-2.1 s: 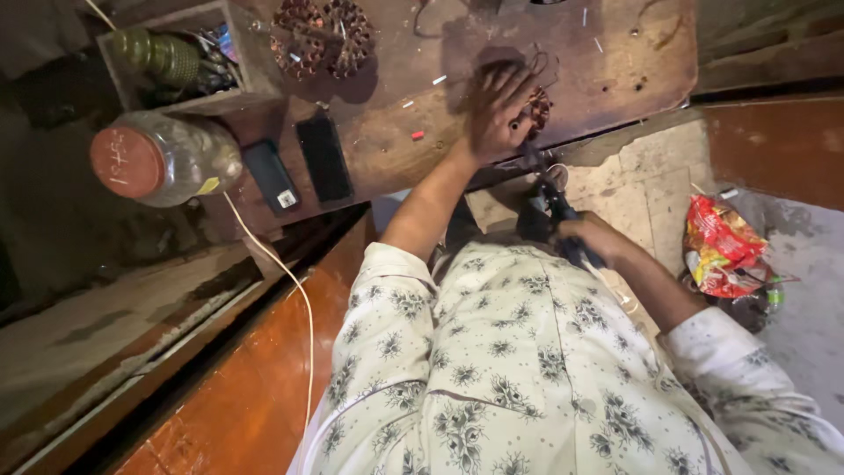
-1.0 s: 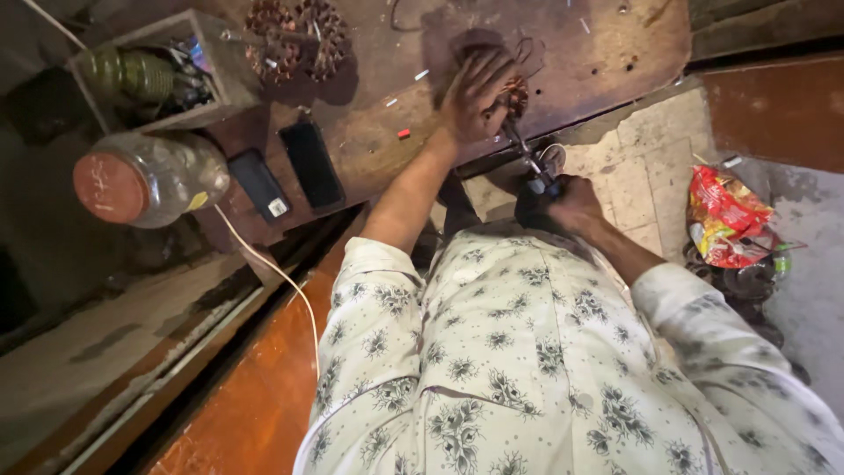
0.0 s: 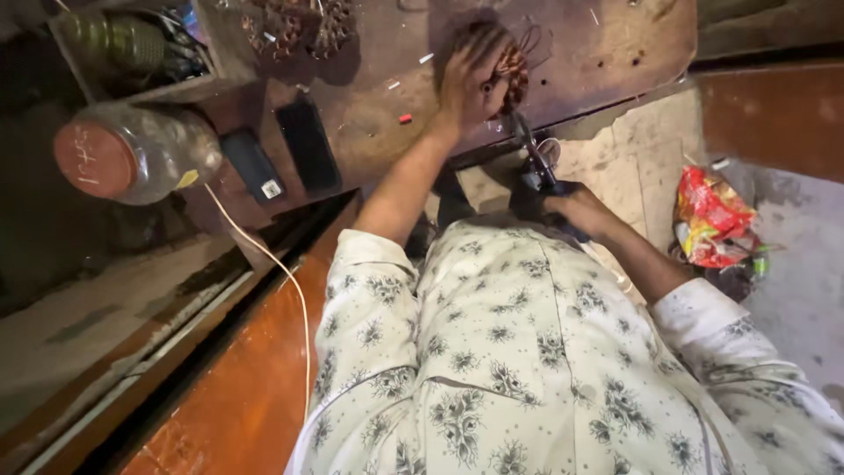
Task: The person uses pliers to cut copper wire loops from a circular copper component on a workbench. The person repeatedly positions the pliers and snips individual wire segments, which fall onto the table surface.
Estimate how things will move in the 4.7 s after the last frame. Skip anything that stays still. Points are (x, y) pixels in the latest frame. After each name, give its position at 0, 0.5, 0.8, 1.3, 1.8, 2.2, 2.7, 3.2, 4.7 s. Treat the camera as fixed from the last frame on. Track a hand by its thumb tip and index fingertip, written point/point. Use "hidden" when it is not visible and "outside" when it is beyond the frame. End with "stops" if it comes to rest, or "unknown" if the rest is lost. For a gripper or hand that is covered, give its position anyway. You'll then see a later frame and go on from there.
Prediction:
left hand: (506, 89)/(507, 44) (504, 101)/(518, 59) (507, 104)/(520, 63) (502, 87)/(500, 41) (505, 91)/(506, 45) (505, 93)/(513, 47) (509, 100)/(519, 61) (509, 102)/(520, 61) (513, 96)/(519, 51)
right hand: (548, 217)/(545, 225) (544, 199)/(540, 200) (544, 193)/(549, 201) (535, 199)/(545, 195) (534, 190)/(540, 197) (532, 205)/(536, 198) (546, 202)/(544, 205) (542, 193)/(545, 198) (547, 208)/(542, 213)

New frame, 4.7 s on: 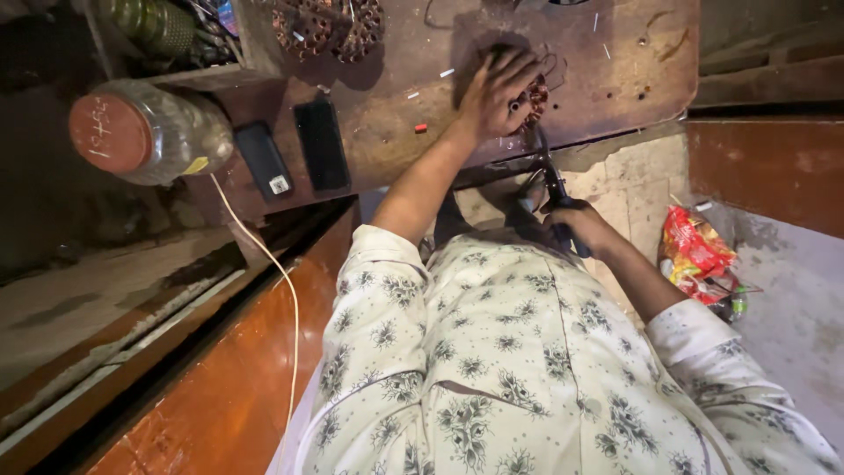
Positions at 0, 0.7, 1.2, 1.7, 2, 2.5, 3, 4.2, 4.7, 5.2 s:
blue-handled cutting pliers: (557, 189) (560, 178) (547, 169) (545, 173) (541, 181) (553, 177) (542, 170) (541, 160) (540, 161) (553, 176)
copper-wound stator with lead wires: (518, 96) (522, 82) (512, 87) (512, 91) (515, 90) (519, 83) (517, 72) (518, 73) (520, 77) (520, 82)
left hand: (528, 104)/(539, 60) (535, 99)/(544, 56) (527, 94)/(531, 54) (524, 96)/(532, 55) (524, 97)/(534, 52) (531, 98)/(508, 35) (531, 106)/(501, 35) (531, 96)/(504, 32) (530, 101)/(515, 40) (535, 113)/(521, 41)
right hand: (551, 217)/(545, 221) (558, 199)/(547, 203) (550, 196)/(549, 190) (538, 195)/(543, 197) (530, 191)/(543, 191) (551, 200)/(542, 199) (543, 196)/(536, 193) (529, 188)/(537, 179) (533, 183)/(533, 179) (549, 210)/(545, 203)

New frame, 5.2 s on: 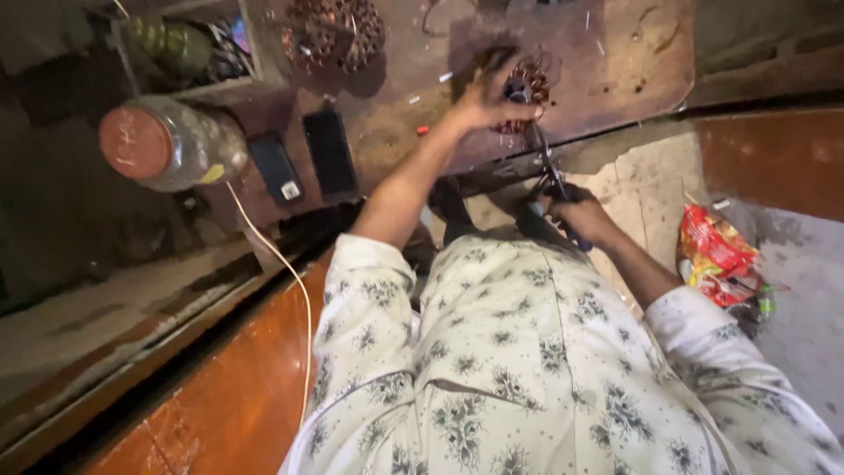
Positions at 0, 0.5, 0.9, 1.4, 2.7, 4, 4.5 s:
blue-handled cutting pliers: (557, 183) (552, 183) (558, 177) (550, 170) (549, 167) (574, 190) (611, 227)
copper-wound stator with lead wires: (520, 94) (518, 89) (518, 88) (514, 82) (514, 87) (488, 73) (447, 40)
left hand: (536, 122)/(520, 56) (532, 118)/(528, 52) (541, 117)/(526, 51) (529, 114)/(528, 53) (532, 119)/(523, 55) (512, 85)/(467, 34) (406, 15)/(402, 35)
right hand: (553, 217)/(549, 210) (554, 202)/(544, 204) (561, 192)/(542, 202) (549, 192)/(544, 183) (549, 190)/(556, 193) (567, 215)/(581, 192) (572, 243)/(586, 236)

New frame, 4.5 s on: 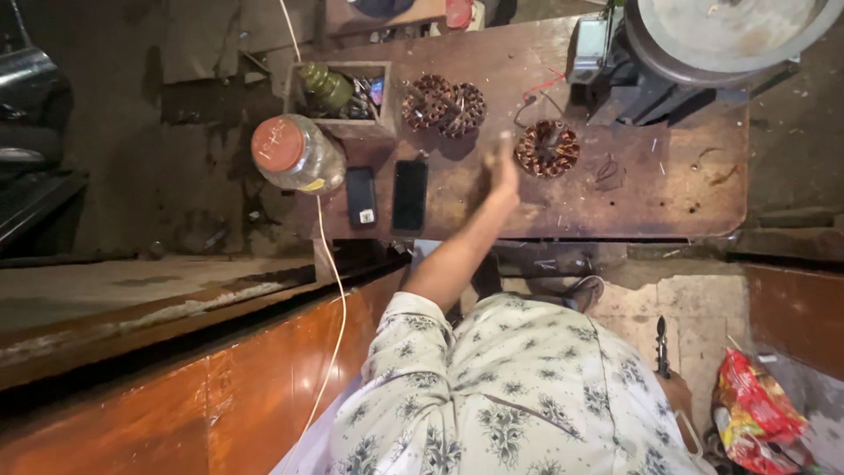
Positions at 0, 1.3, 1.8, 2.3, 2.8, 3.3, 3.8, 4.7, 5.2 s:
blue-handled cutting pliers: (663, 362) (625, 327) (586, 288) (569, 294) (562, 290) (566, 297) (561, 284) (583, 282) (583, 285)
dark slotted copper stator with shaft: (460, 110) (564, 212) (576, 218) (567, 221) (570, 224) (574, 226) stops
left hand: (507, 138)/(496, 149) (553, 227)/(550, 222) (555, 234)/(552, 189) (551, 247)/(541, 192) (553, 254)/(542, 196) (555, 247)/(547, 196) (562, 236)/(554, 193) (560, 238)/(554, 197) (562, 247)/(556, 198)
right hand: (621, 367)/(636, 364) (618, 342)/(618, 331) (577, 309)/(573, 316) (562, 308)/(555, 315) (562, 311)/(554, 310) (570, 315)/(555, 317) (556, 297)/(544, 294) (570, 310)/(568, 308) (575, 305)/(575, 291)

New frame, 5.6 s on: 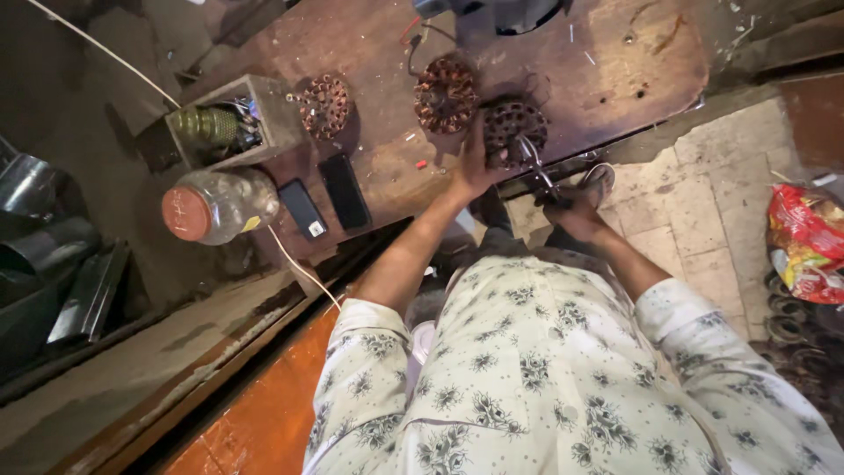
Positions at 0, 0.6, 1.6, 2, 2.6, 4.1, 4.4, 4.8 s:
blue-handled cutting pliers: (547, 186) (551, 182) (564, 192) (595, 79) (611, 97) stops
dark slotted copper stator with shaft: (514, 131) (510, 130) (511, 118) (505, 112) (503, 124) (510, 134) (503, 132) (503, 132)
left hand: (507, 159)/(479, 111) (506, 158)/(474, 111) (501, 137)/(475, 94) (518, 152)/(470, 95) (515, 157)/(482, 92) (518, 167)/(494, 109) (509, 177)/(509, 134) (514, 171)/(505, 129)
right hand: (547, 212)/(542, 203) (539, 201)/(543, 206) (554, 210)/(561, 192) (564, 117)/(616, 53) (511, 137)/(494, 114) (509, 162)/(514, 156) (521, 145)/(520, 144) (581, 165)/(629, 73)

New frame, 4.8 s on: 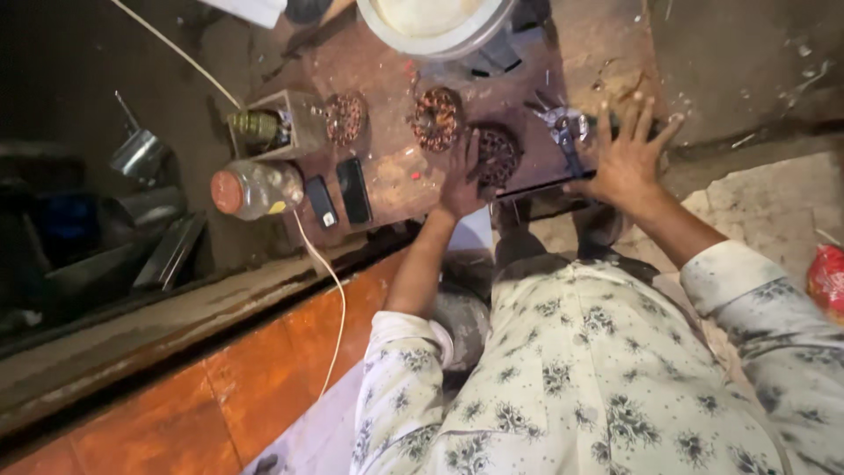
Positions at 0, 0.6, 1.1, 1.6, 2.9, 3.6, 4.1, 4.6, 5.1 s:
blue-handled cutting pliers: (578, 129) (599, 200) (572, 231) (584, 233) (594, 233) (581, 251) (574, 246) (580, 236) (621, 139)
dark slotted copper stator with shaft: (493, 156) (504, 142) (523, 150) (518, 160) (517, 164) (513, 153) (515, 159) (505, 169) (507, 178)
left hand: (504, 192)/(494, 153) (485, 148)/(475, 129) (513, 165)/(508, 140) (509, 177)/(495, 149) (499, 163)/(496, 153) (487, 173)/(489, 134) (500, 184)/(497, 148) (494, 182)/(488, 152) (486, 177)/(490, 153)
right hand: (566, 188)/(608, 103) (593, 236)/(608, 194) (570, 273)/(604, 220) (583, 271)/(610, 207) (574, 250)/(619, 202) (556, 291)/(606, 215) (567, 283)/(603, 214) (566, 273)/(602, 211) (592, 186)/(640, 115)

